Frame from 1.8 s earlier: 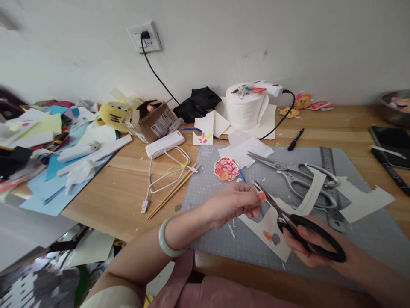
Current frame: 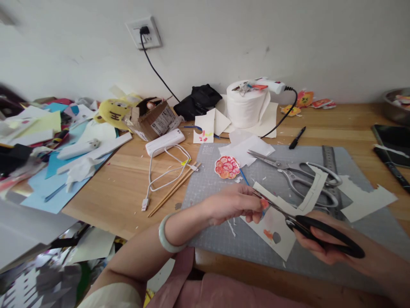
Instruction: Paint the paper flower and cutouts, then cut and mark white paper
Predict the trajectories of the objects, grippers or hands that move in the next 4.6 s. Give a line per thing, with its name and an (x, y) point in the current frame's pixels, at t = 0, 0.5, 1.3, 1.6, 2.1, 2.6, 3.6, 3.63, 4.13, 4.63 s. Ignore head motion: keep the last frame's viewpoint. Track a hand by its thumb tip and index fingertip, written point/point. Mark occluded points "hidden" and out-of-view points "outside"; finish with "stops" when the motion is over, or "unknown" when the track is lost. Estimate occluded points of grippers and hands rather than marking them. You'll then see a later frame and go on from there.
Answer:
black-handled scissors: (300, 225) (306, 214) (310, 231) (308, 231) (308, 230) (307, 229) (285, 212) (283, 210) (281, 216) (281, 216)
small orange paper flower piece: (265, 204) (263, 203) (266, 214) (266, 213) (266, 213) (266, 214) (269, 205) (269, 206) (271, 207) (274, 211)
left hand: (264, 211)/(263, 214) (264, 209)/(256, 213) (265, 220)/(263, 224) (268, 220)/(262, 224) (267, 218)/(263, 224) (267, 219)/(262, 225) (270, 214)/(262, 211) (270, 215)/(263, 212) (280, 215)/(266, 211) (282, 218)/(266, 215)
right hand: (306, 226)/(319, 244) (314, 210)/(318, 236) (319, 229)/(324, 249) (315, 229)/(323, 252) (312, 227)/(327, 253) (310, 223)/(327, 252) (292, 208)/(288, 217) (294, 209)/(288, 218) (275, 206)/(271, 210) (272, 208)/(276, 219)

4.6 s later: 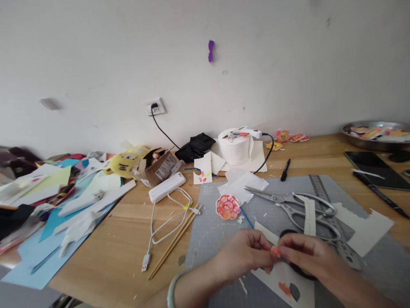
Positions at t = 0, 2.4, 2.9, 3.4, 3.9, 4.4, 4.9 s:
small orange paper flower piece: (275, 252) hidden hidden hidden (251, 232) (240, 230) (238, 225)
red square paper character with a face: (297, 138) (331, 130) (255, 213) (256, 238) (252, 230) (251, 234) (251, 234)
white hot glue gun: (244, 133) (244, 133) (244, 133) (244, 133) (244, 133) (244, 133) (255, 135)
left hand: (284, 259)/(270, 258) (323, 124)/(326, 127) (251, 215)/(244, 225) (248, 248)/(241, 259) (256, 234)/(252, 244) (246, 227)/(242, 240) (241, 225)/(237, 236)

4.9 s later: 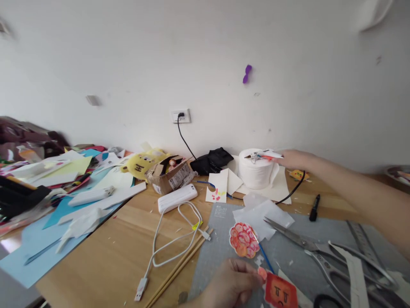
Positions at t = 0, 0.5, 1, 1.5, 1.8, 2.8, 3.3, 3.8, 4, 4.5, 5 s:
small orange paper flower piece: (262, 274) (258, 269) (250, 255) (248, 257) (248, 255) (248, 255) (248, 255) (248, 255) (248, 255) (250, 260) (252, 261)
white hot glue gun: (284, 162) (300, 168) (303, 229) (313, 243) (315, 248) (316, 247) (316, 248) (321, 239) (321, 218) (288, 157) (256, 155)
left hand: (268, 276)/(258, 287) (264, 274)/(253, 284) (255, 262)/(241, 272) (254, 262)/(241, 272) (254, 262)/(240, 272) (254, 261)/(239, 272) (253, 260)/(239, 271) (253, 260)/(238, 269) (254, 261)/(241, 270) (254, 264)/(244, 273) (257, 267)/(249, 277)

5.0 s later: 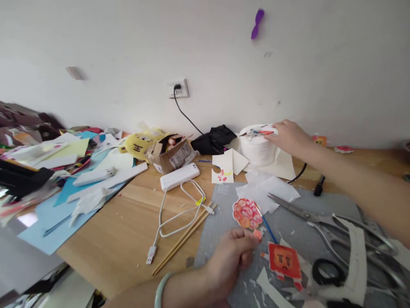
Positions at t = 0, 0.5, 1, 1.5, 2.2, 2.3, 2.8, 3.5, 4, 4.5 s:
small orange paper flower piece: (258, 234) (265, 245) (273, 259) (273, 260) (306, 253) (307, 257) (299, 262) (296, 261) stops
white hot glue gun: (263, 131) (272, 133) stops
left hand: (263, 240)/(254, 248) (272, 248)/(263, 255) (284, 259)/(270, 267) (285, 262)/(272, 270) (289, 288)/(279, 244) (287, 291)/(277, 235) (286, 288)/(283, 246) (285, 284)/(281, 247) (285, 285)/(283, 249) (287, 285)/(285, 251)
right hand: (266, 136)/(270, 133) (274, 211)/(277, 216) (279, 252)/(280, 259) (275, 252)/(279, 263) (304, 247)/(310, 259) (307, 253)/(312, 265) (303, 261)/(302, 269) (302, 258)/(304, 265) stops

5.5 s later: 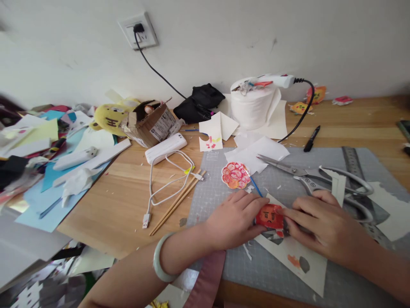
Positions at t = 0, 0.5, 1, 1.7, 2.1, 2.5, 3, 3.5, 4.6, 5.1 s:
small orange paper flower piece: (279, 210) (279, 210) (279, 211) (272, 192) (273, 195) (270, 194) (301, 248) (305, 254) (280, 213) (269, 210)
red square paper character with a face: (270, 216) (270, 217) (269, 217) (264, 200) (265, 204) (264, 205) (286, 252) (289, 258) (272, 224) (263, 218)
blue paintbrush: (257, 187) (257, 187) (257, 187) (257, 187) (257, 187) (257, 187) (250, 191) (286, 183) hidden hidden
left hand: (269, 228)/(270, 203) (269, 228)/(270, 203) (269, 229)/(269, 203) (263, 216)/(258, 187) (264, 220)/(259, 191) (265, 222)/(256, 190) (292, 285)/(285, 230) (290, 288)/(287, 238) (274, 245)/(271, 208) (261, 233)/(264, 210)
right hand: (290, 216)/(283, 217) (289, 216)/(283, 218) (292, 217)/(284, 218) (309, 201)/(296, 201) (311, 200)/(308, 212) (287, 184)/(274, 182) (270, 198)/(258, 202) (284, 187)/(269, 181) unknown

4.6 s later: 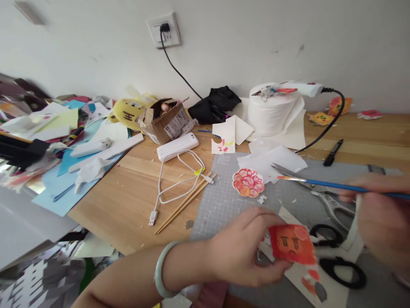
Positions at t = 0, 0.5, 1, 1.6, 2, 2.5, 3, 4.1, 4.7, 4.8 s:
small orange paper flower piece: (301, 233) (283, 225) stops
red square paper character with a face: (291, 244) (276, 233) stops
blue paintbrush: hidden hidden (352, 258) (350, 259) (351, 261) (352, 261) (353, 235) (306, 200) (331, 230) (337, 247)
left hand: (292, 267)/(291, 226) (273, 249)/(278, 224) (277, 251)/(277, 223) (279, 251)/(276, 223) (278, 252)/(276, 223) (278, 252)/(275, 223) (278, 253)/(277, 223) (279, 255)/(273, 228) (279, 254)/(276, 225) (278, 253)/(276, 225)

